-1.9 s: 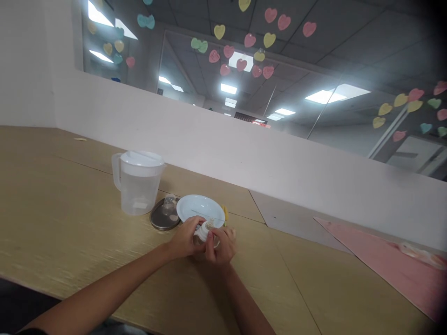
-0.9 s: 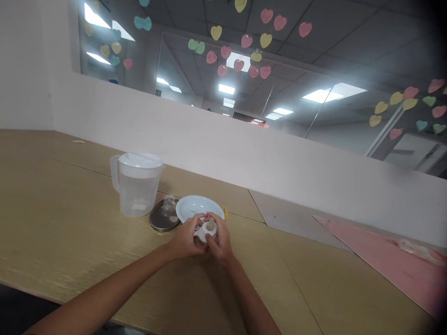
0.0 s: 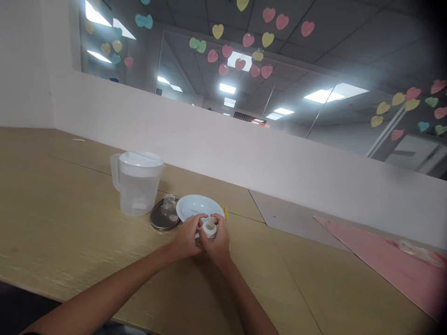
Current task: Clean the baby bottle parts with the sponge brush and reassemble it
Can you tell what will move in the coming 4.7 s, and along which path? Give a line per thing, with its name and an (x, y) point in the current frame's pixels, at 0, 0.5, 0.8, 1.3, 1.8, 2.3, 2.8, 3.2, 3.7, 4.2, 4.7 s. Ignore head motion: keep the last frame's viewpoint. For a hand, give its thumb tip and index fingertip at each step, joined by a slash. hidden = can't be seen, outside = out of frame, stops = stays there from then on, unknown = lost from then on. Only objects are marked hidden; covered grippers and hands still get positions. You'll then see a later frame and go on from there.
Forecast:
white screw collar ring: (210, 229) (210, 228) (210, 228) (210, 229) (210, 227) (212, 229) (221, 219) (238, 212) (234, 212) (225, 217) (220, 216)
clear silicone nipple: (211, 223) (211, 223) (211, 222) (212, 223) (211, 223) (216, 226) (229, 219) (247, 217) (242, 217) (232, 221) hidden
right hand: (202, 228)/(211, 216) (202, 227)/(212, 218) (201, 227)/(211, 217) (200, 229)/(206, 224) (210, 234)/(214, 213) (218, 222)/(212, 217) (217, 221)/(219, 210) (238, 215)/(240, 204) (234, 213)/(238, 206) (221, 216)/(227, 209) (214, 217)/(219, 209)

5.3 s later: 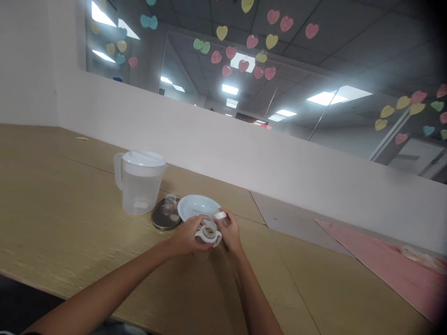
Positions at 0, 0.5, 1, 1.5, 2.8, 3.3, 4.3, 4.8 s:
white screw collar ring: (220, 216) (215, 217) (212, 219) (229, 210) (197, 231) (200, 234) (197, 224) (195, 220)
left hand: (211, 246)/(212, 221) (211, 246)/(212, 222) (204, 228)/(208, 218) (199, 220)/(203, 212) (197, 238)/(206, 226) (199, 245)/(209, 228) (195, 214)/(191, 216) (168, 193)/(155, 182)
right hand: (215, 218)/(220, 210) (212, 219)/(214, 211) (211, 220)/(211, 212) (224, 213)/(231, 207) (200, 239)/(197, 229) (209, 237)/(203, 228) (219, 219)/(220, 220) (219, 220)/(217, 218)

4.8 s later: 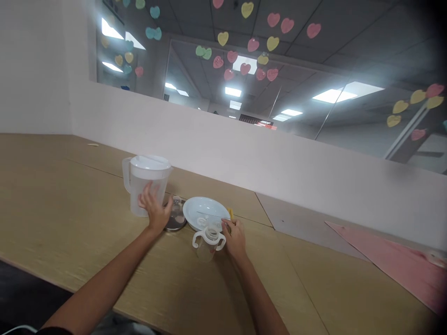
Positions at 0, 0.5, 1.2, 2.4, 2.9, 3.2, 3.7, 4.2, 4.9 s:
translucent pitcher with white lid: (149, 185) (149, 184) (176, 187) (177, 186) (182, 191) (182, 191) (189, 195) stops
left hand: (173, 195)/(161, 184) (163, 196)/(130, 185) (171, 202)/(171, 187) (172, 202)/(167, 184) (174, 205)/(176, 190) (174, 205)/(176, 190) (178, 206)/(174, 191) stops
right hand: (224, 222)/(221, 220) (228, 222)/(224, 221) (229, 223)/(224, 222) (236, 226)/(249, 214) (237, 227)/(252, 213) (235, 229)/(249, 212) (236, 226)/(246, 213) (241, 218)/(250, 215) (241, 218)/(247, 214)

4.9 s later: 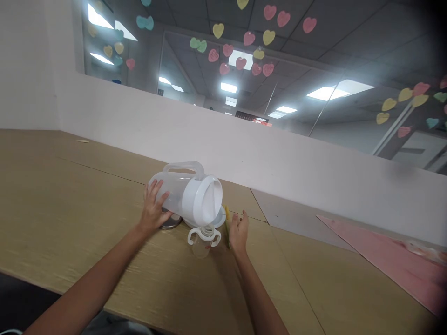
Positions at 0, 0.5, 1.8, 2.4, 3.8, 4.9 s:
translucent pitcher with white lid: (186, 195) (149, 173) (143, 181) stops
yellow sponge brush with green handle: (228, 221) (228, 221) (252, 211) (251, 202) (213, 186) (208, 197)
left hand: (175, 205)/(169, 191) (163, 192)/(128, 176) (184, 198)/(183, 188) (202, 223)/(200, 222) unknown

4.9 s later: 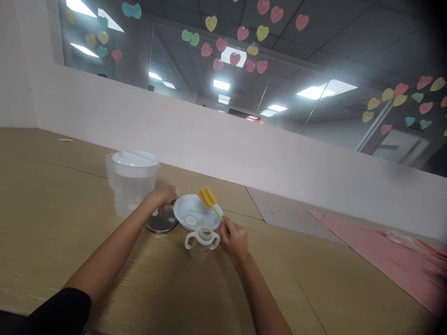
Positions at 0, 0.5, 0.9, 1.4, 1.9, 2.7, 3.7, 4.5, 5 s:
clear silicone nipple: hidden hidden hidden hidden hidden hidden hidden (205, 216) (202, 197)
thin straw with white weighted ball: (161, 210) (160, 220) stops
clear dome bottle cap: hidden hidden (167, 201) (191, 204) (204, 184) (207, 197) (167, 203) stops
yellow sponge brush with green handle: (213, 206) (213, 206) (213, 206) (215, 205) (221, 202) (218, 211) (216, 209) (220, 207) (225, 206)
left hand: (181, 197)/(174, 202) (174, 200)/(171, 200) (175, 202)/(173, 198) (196, 210)/(194, 202) (199, 175)/(203, 184) (211, 197)/(207, 196) (174, 203)/(172, 199) (203, 218)/(205, 219) (200, 193)/(204, 190)
right hand: (224, 223)/(220, 218) (223, 223)/(220, 220) (223, 223)/(220, 220) (225, 223)/(222, 219) (229, 221)/(225, 217) (227, 227)/(224, 222) (227, 225)/(224, 224) (229, 224)/(227, 223) (232, 223)/(229, 222)

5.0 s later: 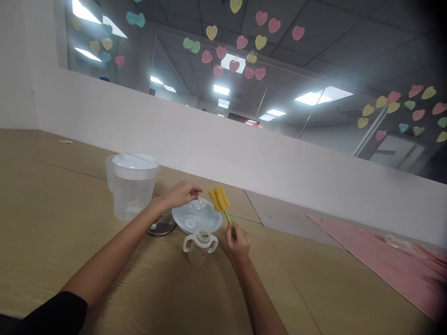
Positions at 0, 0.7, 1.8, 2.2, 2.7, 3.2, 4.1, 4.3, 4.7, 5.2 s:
white screw collar ring: (190, 223) (190, 223) (190, 223) (190, 223) (190, 226) (198, 186) (199, 188) (174, 201) (164, 221) (165, 225)
clear silicone nipple: (200, 200) (205, 190) (162, 218) (164, 225) (164, 225) (164, 225) (164, 225) (164, 225) hidden hidden
left hand: (198, 196)/(203, 193) (204, 187)/(206, 186) (163, 219)/(164, 217) (174, 209)/(176, 209) (195, 228)/(191, 227) (200, 184)/(195, 191) (199, 193)/(200, 183) (171, 204)/(176, 196) (169, 224)/(166, 216) (172, 225)/(167, 218)

